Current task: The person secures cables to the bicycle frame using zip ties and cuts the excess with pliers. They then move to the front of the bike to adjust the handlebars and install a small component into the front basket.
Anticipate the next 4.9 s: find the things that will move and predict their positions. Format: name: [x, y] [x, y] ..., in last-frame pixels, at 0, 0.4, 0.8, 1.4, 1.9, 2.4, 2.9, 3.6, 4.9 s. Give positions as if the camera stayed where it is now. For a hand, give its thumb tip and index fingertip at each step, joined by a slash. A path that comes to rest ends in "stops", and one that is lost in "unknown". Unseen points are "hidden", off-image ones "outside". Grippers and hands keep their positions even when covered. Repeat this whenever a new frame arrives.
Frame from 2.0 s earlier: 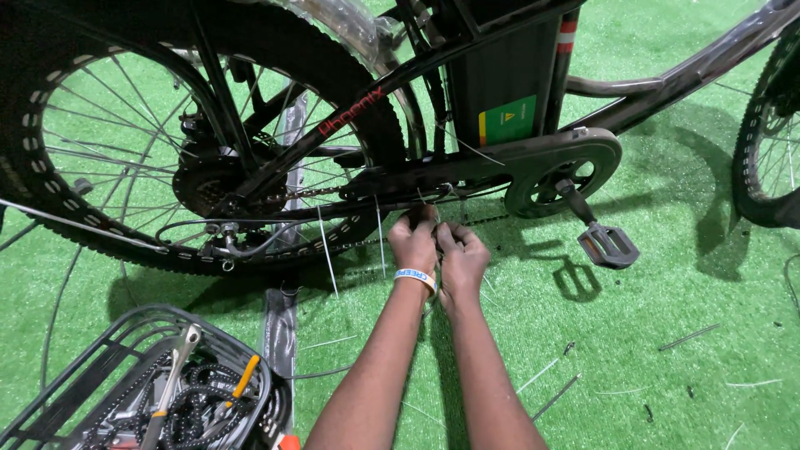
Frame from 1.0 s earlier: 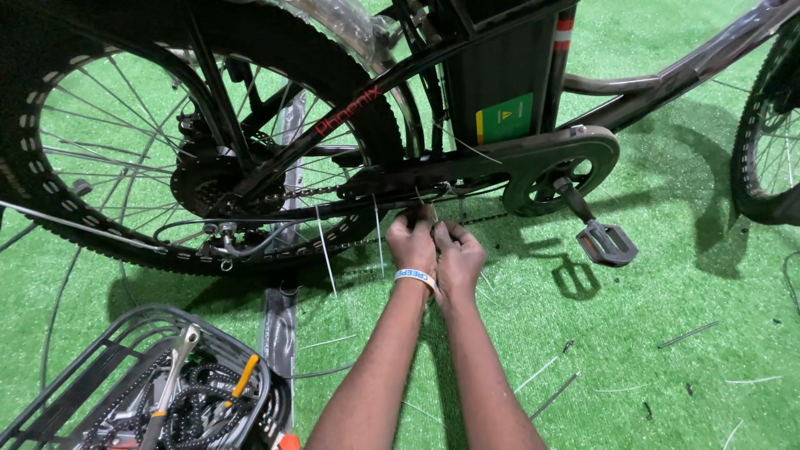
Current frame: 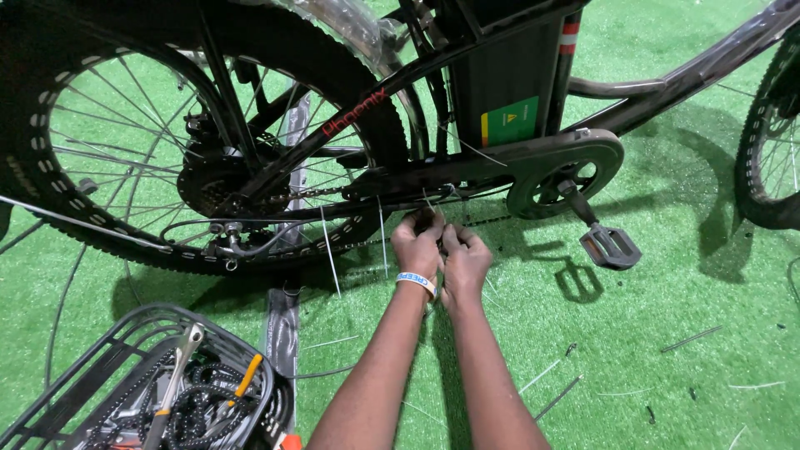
left hand: [441, 216]/[433, 211] [443, 220]/[433, 214] [441, 223]/[433, 212] [440, 227]/[434, 223] [428, 225]/[423, 227] [424, 219]/[420, 224] [423, 208]/[417, 215] [427, 211]/[424, 219] [423, 204]/[408, 204]
right hand: [445, 224]/[448, 222] [444, 223]/[447, 221] [445, 224]/[448, 221] [438, 229]/[441, 224] [436, 231]/[436, 230] [435, 234]/[435, 231] [437, 243]/[436, 238] [446, 221]/[450, 212] [447, 240]/[457, 227]

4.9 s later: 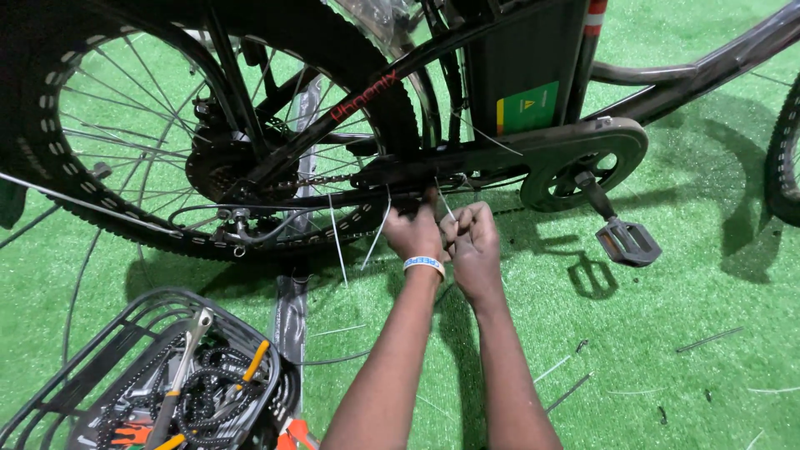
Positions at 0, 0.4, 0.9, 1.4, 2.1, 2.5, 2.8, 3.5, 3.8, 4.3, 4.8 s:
yellow-handled cutting pliers: [225, 405] [225, 405] [225, 405] [225, 405] [225, 405] [225, 405] [225, 405] [225, 405] [225, 405] [225, 405] [209, 385]
adjustable wrench: [179, 378] [179, 378] [179, 378] [179, 378] [179, 378] [168, 380] [158, 383] [135, 388] [82, 425] [47, 448] outside
left hand: [428, 198]/[413, 198] [422, 190]/[415, 188] [427, 206]/[417, 198] [428, 201]/[423, 193] [421, 213]/[426, 211] [348, 307]/[346, 300] [213, 354]/[202, 346] [180, 400]/[152, 408] [139, 422]/[134, 421] [140, 384]/[136, 354] [234, 363]/[230, 358]
right hand: [451, 236]/[463, 223] [444, 209]/[456, 214] [457, 225]/[466, 197] [453, 209]/[450, 213] [446, 211]/[456, 193] [397, 249]/[414, 246] [257, 321]/[265, 312] [251, 333]/[258, 329] [270, 321]/[275, 318] [258, 331]/[266, 328] [255, 341]/[260, 337]

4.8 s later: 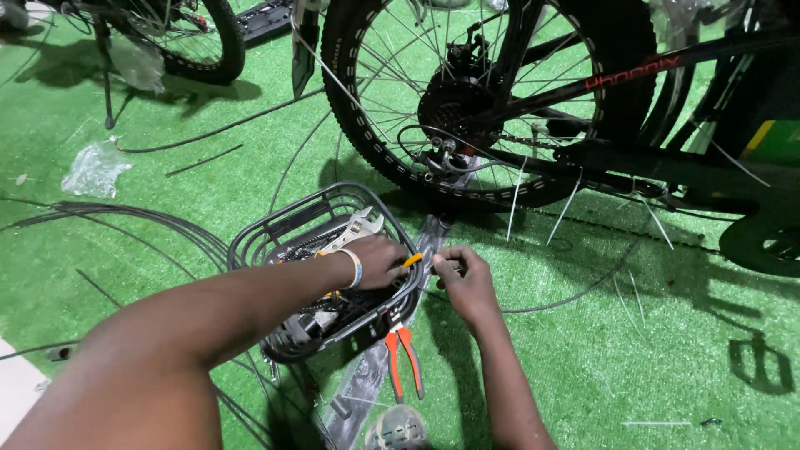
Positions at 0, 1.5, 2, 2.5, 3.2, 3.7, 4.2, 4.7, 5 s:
yellow-handled cutting pliers: [375, 279] [548, 237] [597, 249] [555, 260] [535, 253] [540, 238] [560, 226] [565, 221] [560, 218]
left hand: [403, 270]/[398, 266] [531, 198]/[523, 218] [554, 287]/[544, 280] [504, 205]/[475, 224] [479, 252]/[476, 251] [516, 205]/[511, 210] [528, 207]/[523, 202] [526, 202]/[522, 194] [526, 201]/[522, 190]
right hand: [436, 259]/[437, 259] [553, 255]/[556, 262] [594, 252]/[559, 249] [594, 307]/[603, 300] [531, 259]/[514, 242] [542, 244]/[531, 258] [556, 236]/[557, 251] [563, 229]/[560, 241] [558, 228]/[555, 239]

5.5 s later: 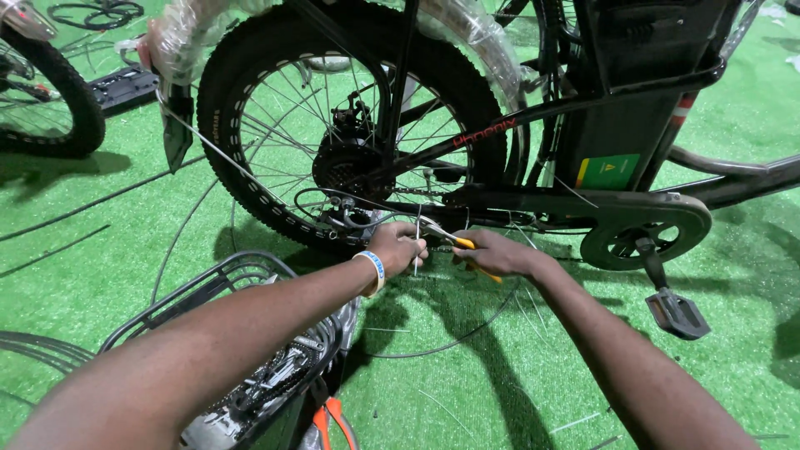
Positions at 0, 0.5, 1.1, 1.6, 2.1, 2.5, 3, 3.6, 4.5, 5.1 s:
yellow-handled cutting pliers: [456, 243] [457, 238] [476, 274] [516, 253] [514, 250] [510, 250] [502, 252] [499, 258] [505, 255] [506, 255]
white zip tie: [418, 241] [419, 238] [435, 244] [482, 226] [489, 225] [501, 221] [492, 226] hidden hidden hidden
white zip tie: [468, 220] [468, 220] [468, 220] [468, 220] [493, 241] [503, 235] [492, 239] [484, 241] [497, 239] [498, 238]
left hand: [421, 242]/[417, 230] [420, 244]/[416, 229] [426, 260]/[435, 261] [479, 243]/[475, 243] [474, 246]/[476, 245] [476, 248]/[480, 242] [471, 249]/[478, 237] [473, 246]/[476, 248] stops
right hand: [460, 253]/[456, 257] [463, 252]/[459, 258] [473, 278]/[470, 296] [514, 268]/[521, 271] [515, 263]/[517, 262] [514, 264]/[515, 266] [506, 268]/[508, 272] [501, 268]/[496, 272] [506, 265]/[512, 275] [501, 265]/[505, 275]

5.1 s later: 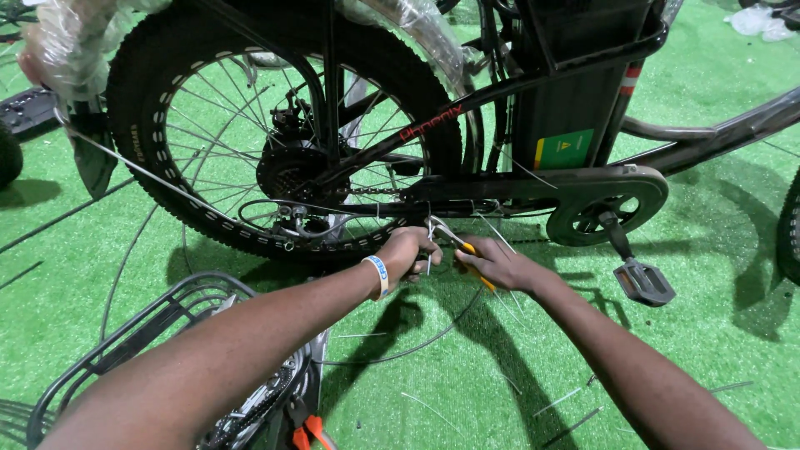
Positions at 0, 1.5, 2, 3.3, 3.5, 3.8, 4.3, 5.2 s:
yellow-handled cutting pliers: [462, 249] [500, 253] [498, 253] [498, 261] [500, 257] [499, 255] [501, 251] [491, 255]
white zip tie: [430, 246] [477, 230] [474, 230] hidden hidden hidden hidden hidden
left hand: [432, 246]/[435, 244] [483, 248]/[480, 248] [476, 251]/[475, 250] [470, 277]/[463, 285] [468, 286]/[461, 299] [474, 279]/[470, 290] stops
right hand: [458, 260]/[464, 269] [498, 247]/[488, 258] [498, 246]/[480, 250] [508, 257]/[488, 249] [506, 251]/[484, 240] [503, 250]/[493, 263] [507, 242]/[497, 257] [499, 247]/[482, 247]

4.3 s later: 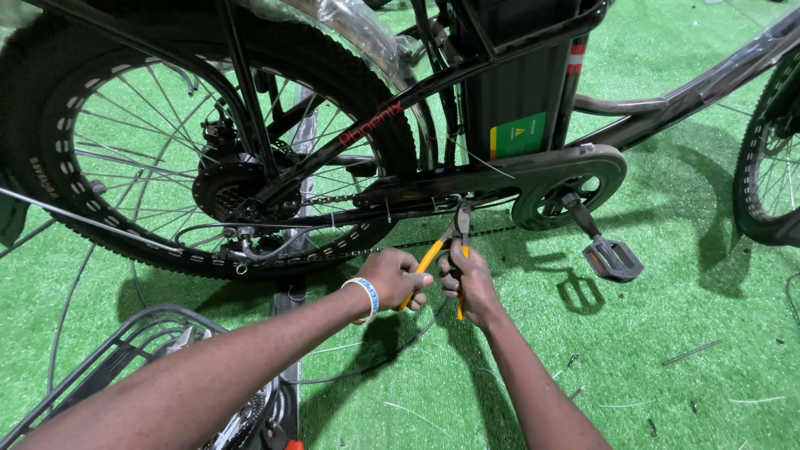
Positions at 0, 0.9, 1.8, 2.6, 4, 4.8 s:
yellow-handled cutting pliers: [450, 249] [442, 253] [453, 270] [426, 176] [427, 161] [422, 161]
left hand: [424, 281]/[422, 291] [427, 284]/[421, 288] [432, 298]/[433, 304] [394, 157]/[395, 170] [411, 139]/[404, 151] [401, 148]/[399, 156]
right hand: [457, 238]/[449, 254] [452, 243]/[436, 245] [456, 262]/[439, 274] [426, 206]/[414, 208] [422, 188]/[404, 188] [411, 189]/[401, 191]

